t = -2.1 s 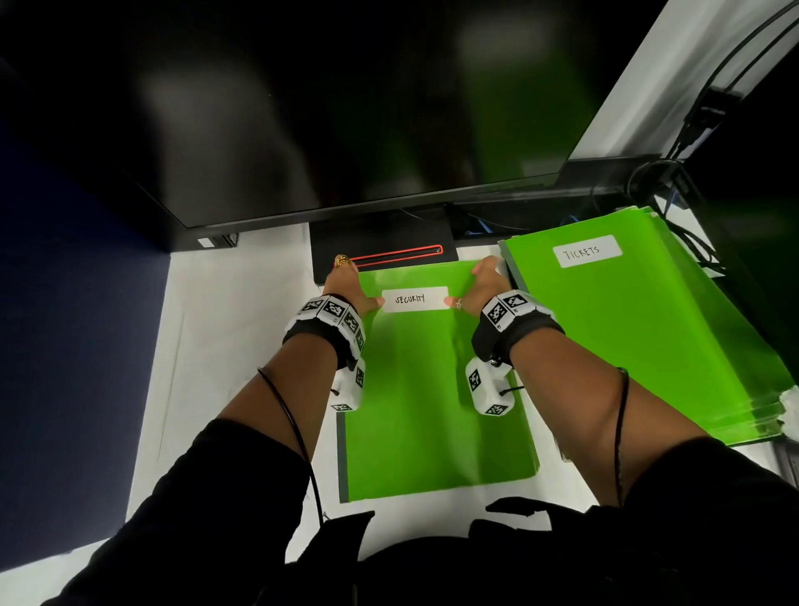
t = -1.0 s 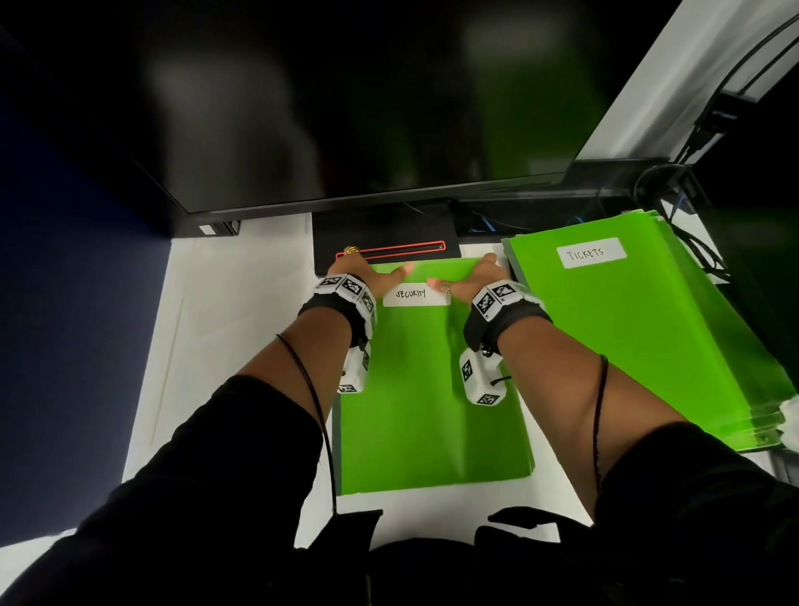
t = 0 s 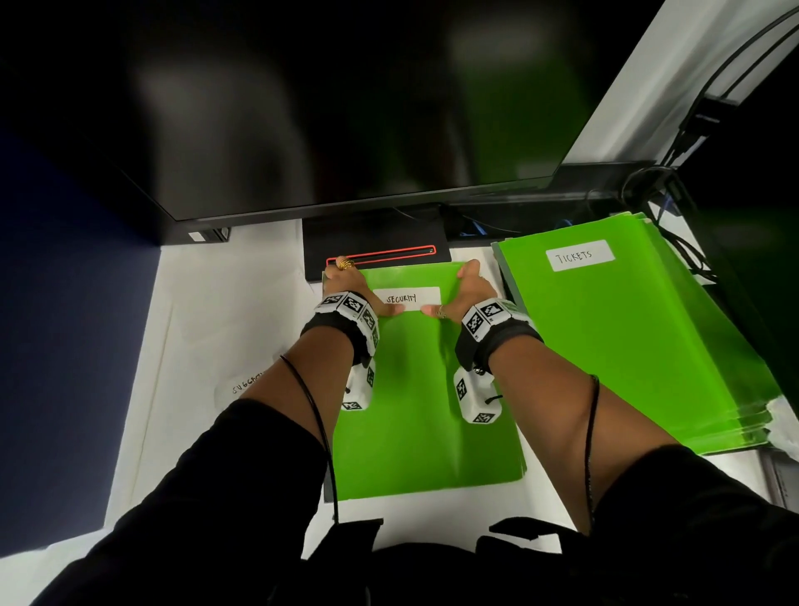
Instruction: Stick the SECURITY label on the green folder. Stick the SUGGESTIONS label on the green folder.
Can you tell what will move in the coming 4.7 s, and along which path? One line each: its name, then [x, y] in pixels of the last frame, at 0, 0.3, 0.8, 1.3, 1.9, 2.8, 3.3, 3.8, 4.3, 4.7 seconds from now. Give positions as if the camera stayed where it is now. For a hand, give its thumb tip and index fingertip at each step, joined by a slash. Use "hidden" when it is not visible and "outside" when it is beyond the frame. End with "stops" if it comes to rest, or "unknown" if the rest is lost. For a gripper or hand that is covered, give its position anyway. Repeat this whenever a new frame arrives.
white SECURITY label: [406, 299] [407, 300] [407, 299] [407, 297] [408, 289] [502, 269] [556, 255] [570, 248] stops
green folder (SECURITY): [416, 376] [416, 376] [416, 376] [416, 376] [406, 378] [531, 359] [589, 342] [609, 324] stops
white SUGGESTIONS label: [247, 384] [247, 384] [247, 384] [247, 384] [247, 384] [247, 384] [247, 384] [247, 384] [247, 384] [259, 371]
green folder (SUGGESTIONS): hidden hidden hidden hidden hidden [405, 395] [419, 381] [410, 387] stops
left hand: [402, 310]/[338, 267] [388, 307]/[340, 266] [390, 284]/[336, 261] [392, 321]/[352, 275] [360, 305]/[319, 288] [414, 299]/[412, 287] [388, 396]/[429, 318] [374, 332]/[382, 310] [264, 403]/[246, 336] [267, 395]/[250, 350]
right hand: [422, 312]/[462, 275] [440, 299]/[466, 280] [438, 282]/[472, 268] [422, 326]/[455, 290] [436, 320]/[480, 298] [472, 326]/[493, 277] [519, 335]/[556, 285] [441, 307]/[441, 282] [288, 350]/[288, 356] [278, 357]/[288, 348]

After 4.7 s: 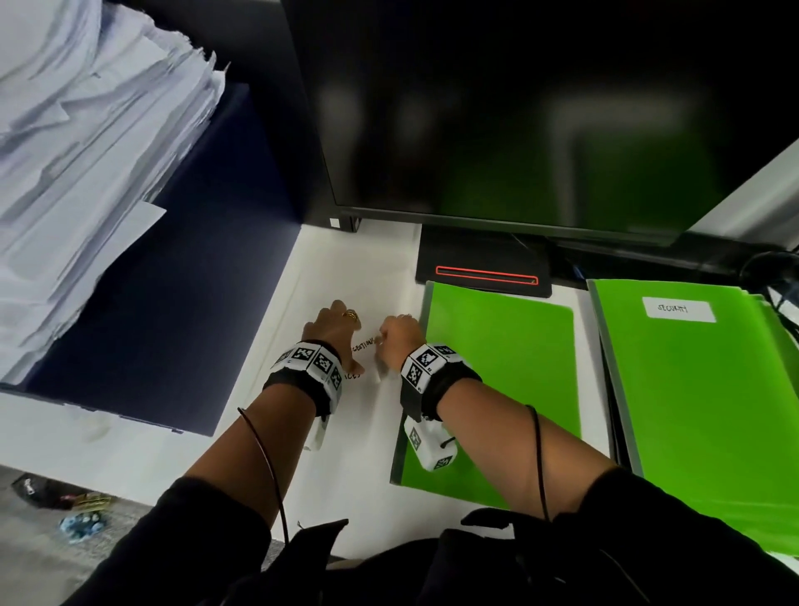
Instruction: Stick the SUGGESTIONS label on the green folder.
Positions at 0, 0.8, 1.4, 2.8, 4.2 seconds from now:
white SUGGESTIONS label: [362, 345] [494, 314] [504, 319] stops
left hand: [361, 369]/[354, 326] [467, 302]/[465, 299] [477, 300]/[477, 283] [478, 311]/[457, 300] [484, 302]/[456, 288]
right hand: [378, 338]/[386, 334] [523, 319]/[524, 323] [532, 332]/[542, 318] [522, 327]/[553, 315] [523, 319]/[555, 311]

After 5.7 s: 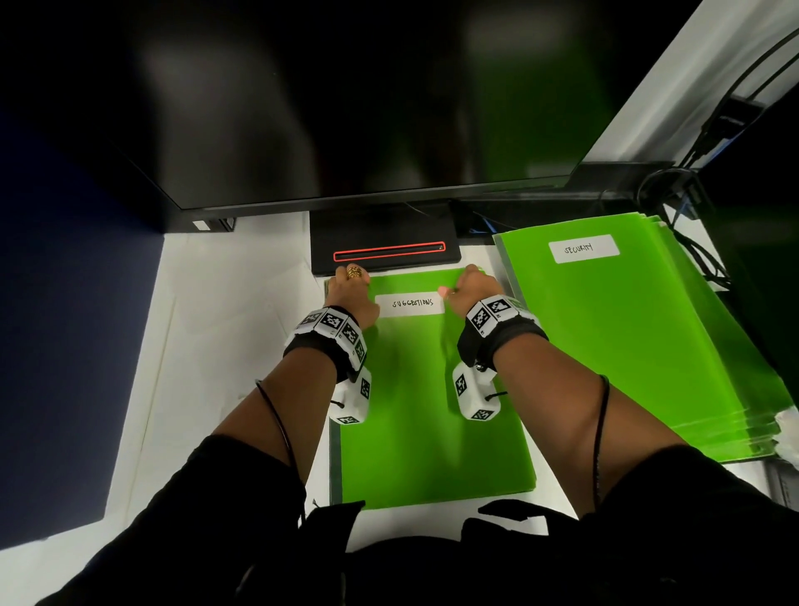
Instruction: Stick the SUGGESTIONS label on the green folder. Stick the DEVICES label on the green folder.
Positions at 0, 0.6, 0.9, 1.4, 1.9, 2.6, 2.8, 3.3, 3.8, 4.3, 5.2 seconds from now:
white SUGGESTIONS label: [409, 304] [409, 301] [408, 304] [403, 241] [482, 254] [535, 247] [551, 248] [580, 248] stops
green folder (SUGGESTIONS): [422, 382] [419, 383] [412, 386] [407, 337] [491, 336] [568, 335] [589, 334] [615, 321] stops
white DEVICES label: [255, 406] [255, 406] [255, 406] [255, 406] [255, 406] [255, 406] [255, 406] [259, 395] [263, 384] [267, 373] [387, 298]
green folder (DEVICES): hidden hidden hidden [411, 485] [411, 485] [420, 382] [420, 382] [416, 389] [419, 382] stops
left hand: [372, 303]/[364, 280] [370, 321]/[321, 287] [358, 326]/[317, 303] [335, 273]/[323, 255] [391, 325]/[384, 287] [389, 407]/[406, 319] [392, 412]/[404, 320] [349, 358]/[354, 314] [266, 390]/[266, 335] [271, 373]/[260, 333] [353, 297]/[348, 301]
right hand: [442, 287]/[464, 280] [443, 353]/[502, 315] [443, 360]/[507, 329] [425, 334]/[486, 273] [541, 328]/[552, 272] [514, 328]/[553, 284] [515, 343]/[562, 296] [425, 323]/[427, 300] [258, 392]/[299, 402] [301, 358]/[299, 348] [425, 291]/[424, 293]

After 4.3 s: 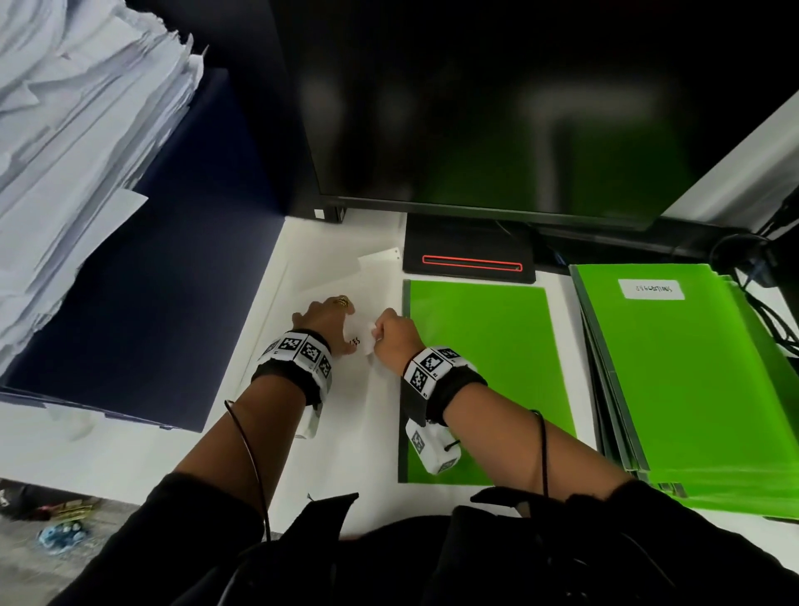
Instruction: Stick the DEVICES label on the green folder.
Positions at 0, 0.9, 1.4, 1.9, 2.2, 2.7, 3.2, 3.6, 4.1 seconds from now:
white DEVICES label: [355, 342] [470, 298] [477, 302] [472, 307] stops
left hand: [354, 345]/[350, 310] [441, 291]/[434, 295] [456, 287]/[443, 296] [449, 301]/[444, 278] [449, 301]/[447, 274] [444, 300]/[438, 281] [461, 291]/[426, 274] [446, 308]/[426, 282] [447, 304]/[423, 288]
right hand: [384, 337]/[381, 329] [502, 300]/[501, 302] [499, 296]/[508, 306] [498, 299]/[506, 305] [498, 303]/[506, 308] [494, 305]/[513, 302] [496, 296]/[526, 293] [496, 318]/[521, 297] [458, 318]/[513, 295]

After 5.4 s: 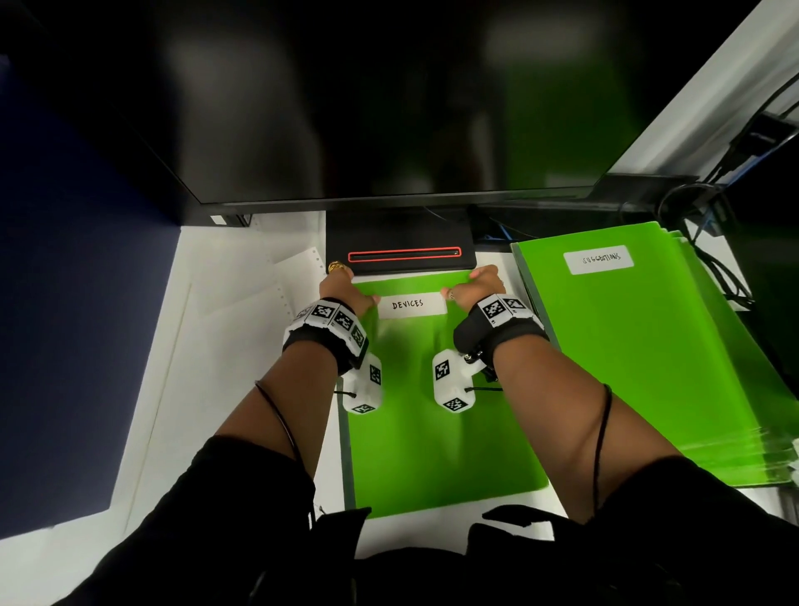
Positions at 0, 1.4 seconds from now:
left hand: [378, 296]/[348, 277] [381, 314]/[352, 283]
right hand: [444, 290]/[470, 278] [440, 310]/[466, 284]

